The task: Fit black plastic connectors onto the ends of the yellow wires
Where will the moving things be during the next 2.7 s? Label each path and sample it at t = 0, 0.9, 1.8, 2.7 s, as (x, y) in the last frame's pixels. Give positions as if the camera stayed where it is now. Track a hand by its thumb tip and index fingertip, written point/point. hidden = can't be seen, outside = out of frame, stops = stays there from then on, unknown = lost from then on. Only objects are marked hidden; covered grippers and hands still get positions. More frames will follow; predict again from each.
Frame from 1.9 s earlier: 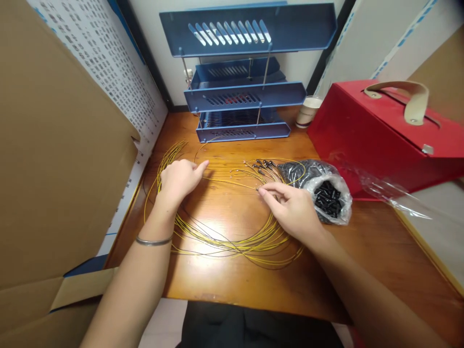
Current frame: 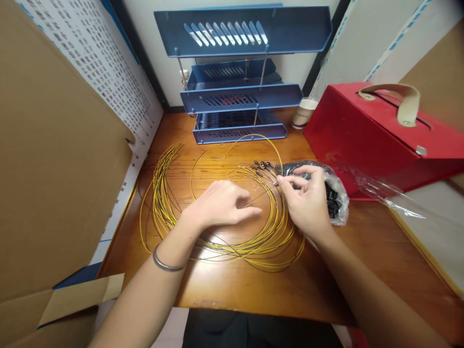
single yellow wire: (267, 201) (264, 198) (261, 189) (260, 191)
small black plastic connector: (277, 183) (269, 185) stops
left hand: (260, 209)/(242, 214) (260, 204)/(249, 214) (264, 192)/(264, 204) (257, 198)/(259, 202)
right hand: (278, 179)/(295, 174) (270, 179)/(284, 178) (267, 181)/(268, 179) (264, 185)/(266, 180)

